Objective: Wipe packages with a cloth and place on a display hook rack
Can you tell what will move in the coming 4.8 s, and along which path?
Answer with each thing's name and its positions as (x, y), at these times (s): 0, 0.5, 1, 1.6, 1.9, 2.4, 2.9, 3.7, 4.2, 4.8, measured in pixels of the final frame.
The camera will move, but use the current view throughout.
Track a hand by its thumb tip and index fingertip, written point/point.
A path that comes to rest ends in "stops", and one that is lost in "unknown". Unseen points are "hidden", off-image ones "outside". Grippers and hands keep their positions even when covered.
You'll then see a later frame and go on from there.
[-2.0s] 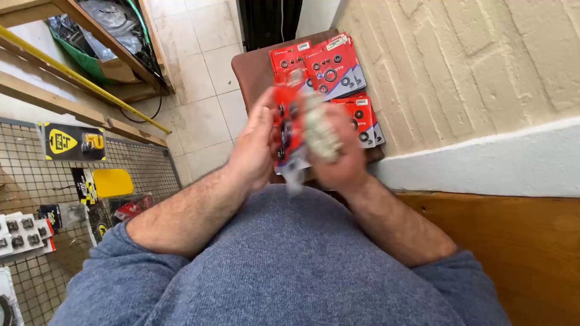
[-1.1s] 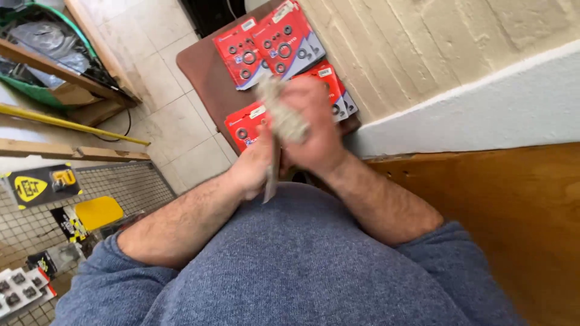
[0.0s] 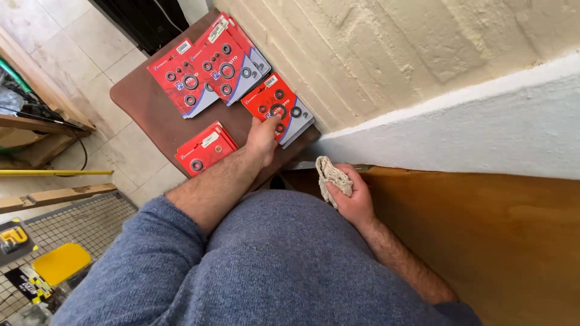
cream knitted cloth: (333, 179) (326, 177) (329, 182) (327, 185) (319, 183) (306, 181) (122, 171) (114, 173) (99, 193) (154, 193)
red seal kit package: (185, 79) (185, 79) (185, 78) (173, 89) (160, 99) (103, 115) (143, 144) (142, 206) (115, 215) outside
left hand: (287, 109)/(273, 110) (269, 113)/(255, 106) (187, 77)/(154, 86) (166, 92)/(154, 94) (153, 103)/(139, 106) (84, 122)/(89, 114) (126, 169)/(139, 165) (138, 209)/(150, 204) (115, 217)/(127, 214) outside
right hand: (327, 182)/(332, 171) (321, 181)/(326, 166) (325, 187)/(331, 171) (323, 192)/(332, 175) (315, 189)/(323, 171) (311, 179)/(310, 165) (140, 195)/(124, 189) (109, 173)/(95, 165) (92, 194)/(79, 183) (153, 207)/(148, 199)

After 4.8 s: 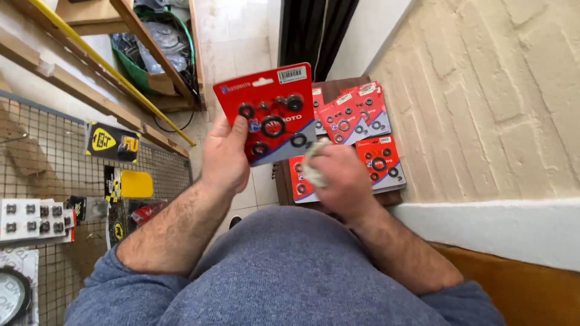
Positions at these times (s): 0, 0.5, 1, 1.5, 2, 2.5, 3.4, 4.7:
cream knitted cloth: (314, 163) (297, 153) (277, 154) (363, 142) (442, 225) (432, 241) (416, 231) (395, 189)
red seal kit package: (269, 116) (278, 173) (257, 170) (308, 195) (368, 169) (386, 165) stops
red seal kit package: (318, 101) (318, 101) (318, 101) (318, 101) (318, 101) (318, 101) (313, 114) (312, 120)
left hand: (245, 116)/(253, 110) (269, 131)/(297, 117) (273, 142)/(301, 141) (313, 162)/(329, 167) (355, 164)/(352, 160) (380, 169)/(367, 163) (307, 119)/(284, 109) (300, 123)/(301, 118)
right hand: (306, 172)/(308, 164) (286, 177)/(291, 152) (275, 178)/(271, 162) (355, 166)/(370, 142) (439, 226)/(458, 220) (436, 244)/(448, 236) (416, 234)/(425, 226) (386, 191)/(400, 183)

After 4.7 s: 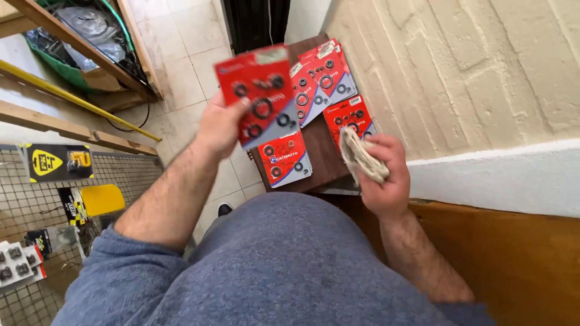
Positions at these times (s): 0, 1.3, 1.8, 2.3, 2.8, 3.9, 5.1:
cream knitted cloth: (362, 158) (236, 148) (245, 167) (243, 151) (209, 144) (426, 145) (384, 198)
red seal kit package: (259, 98) (205, 109) (205, 108) (221, 142) (201, 146) (296, 156) (351, 127)
left hand: (250, 102)/(250, 95) (196, 123)/(194, 107) (180, 109)/(181, 97) (213, 119)/(210, 93) (220, 147)/(244, 134) (282, 143)/(282, 136) (348, 136)/(334, 131)
right hand: (353, 162)/(365, 150) (232, 155)/(231, 138) (239, 176)/(237, 171) (249, 194)/(249, 146) (212, 184)/(196, 167) (428, 150)/(444, 143) (385, 202)/(397, 186)

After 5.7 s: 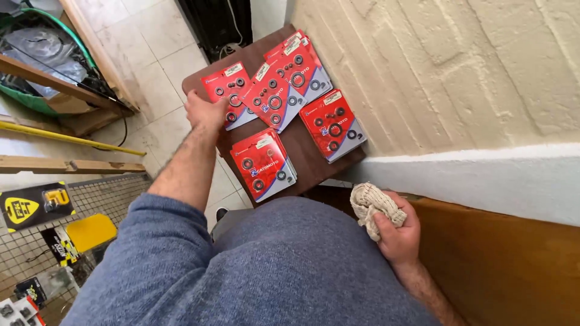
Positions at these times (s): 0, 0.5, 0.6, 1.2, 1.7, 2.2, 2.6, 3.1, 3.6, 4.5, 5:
cream knitted cloth: (375, 207) (375, 210) (372, 210) (317, 166) (174, 161) (145, 179) (124, 211) (153, 197) (219, 192) (256, 159) (193, 208)
red seal kit package: (231, 96) (202, 96) (194, 100) (206, 176) outside hidden hidden outside outside outside hidden
left hand: (227, 101)/(194, 91) (203, 107)/(189, 108) (193, 104)/(184, 105) (235, 150)/(232, 123) (175, 210)/(171, 176) (69, 230)/(63, 206) (118, 226)/(117, 199) (117, 196)/(139, 182) (115, 189)/(103, 161) (62, 205)/(47, 198) (137, 202)/(143, 165)
right hand: (377, 213)/(387, 195) (377, 218)/(388, 200) (376, 218)/(385, 200) (330, 175)/(329, 149) (173, 176)/(165, 169) (152, 192)/(139, 187) (138, 236)/(121, 233) (159, 234)/(141, 231) (219, 194)/(214, 181) (256, 137)/(263, 130) (189, 227)/(185, 174)

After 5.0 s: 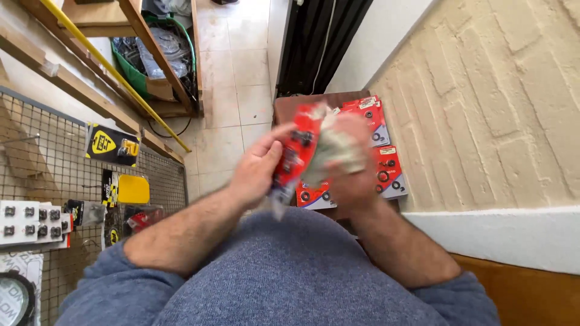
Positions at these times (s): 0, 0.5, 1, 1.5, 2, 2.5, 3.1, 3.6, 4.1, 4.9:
cream knitted cloth: (335, 149) (289, 156) (412, 174) (400, 251) (404, 260) (402, 255) (406, 262) (406, 251) (391, 197) (329, 141)
red seal kit package: (295, 156) (285, 206) (294, 188) (287, 131) (303, 125) stops
red seal kit package: (337, 134) (337, 134) (337, 134) (337, 134) (337, 134) (337, 134) (341, 135) (361, 107) (364, 180) (307, 170)
left hand: (272, 145)/(284, 124) (262, 174)/(306, 191) (281, 179)/(286, 164) (275, 126)/(269, 119) (285, 123)/(279, 118) (324, 120)/(321, 106) (336, 112)/(339, 109) (345, 83)/(350, 85) (369, 147)/(375, 146) (304, 167)/(311, 148)
right hand: (329, 159)/(340, 127) (284, 180)/(282, 158) (412, 170)/(422, 156) (405, 245)/(412, 237) (405, 256)/(409, 248) (403, 251)/(410, 242) (407, 259)/(415, 251) (407, 250)/(415, 241) (375, 193)/(389, 172) (328, 150)/(335, 138)

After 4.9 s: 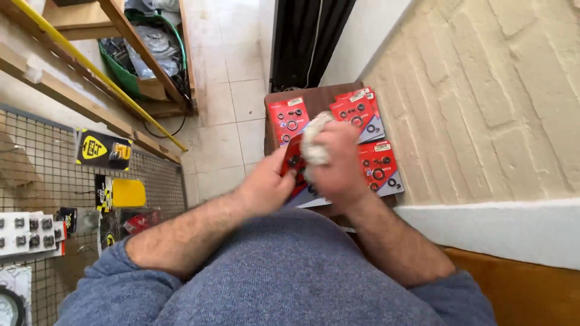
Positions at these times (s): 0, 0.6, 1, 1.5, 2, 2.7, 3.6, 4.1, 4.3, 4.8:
cream knitted cloth: (315, 141) (266, 156) (284, 157) (299, 169) (267, 162) (247, 182) (385, 194) (454, 213) (432, 229) (423, 231)
red seal kit package: (295, 172) (294, 130) (257, 137) (249, 136) (253, 158) (278, 141) (324, 213) (298, 134) (289, 119) (295, 123)
left hand: (291, 169)/(298, 149) (270, 168)/(283, 146) (249, 149)/(258, 138) (221, 130)/(232, 122) (209, 135)/(284, 131) (247, 163)/(257, 140) (325, 186)/(330, 190) (287, 139)/(293, 133) (278, 125)/(283, 121) (283, 124)/(273, 128)
right hand: (315, 151)/(322, 139) (252, 184)/(249, 169) (280, 170)/(279, 152) (301, 176)/(298, 164) (254, 196)/(254, 169) (246, 209)/(245, 192) (361, 197)/(388, 187) (460, 215)/(448, 210) (434, 228)/(426, 218) (421, 230)/(428, 219)

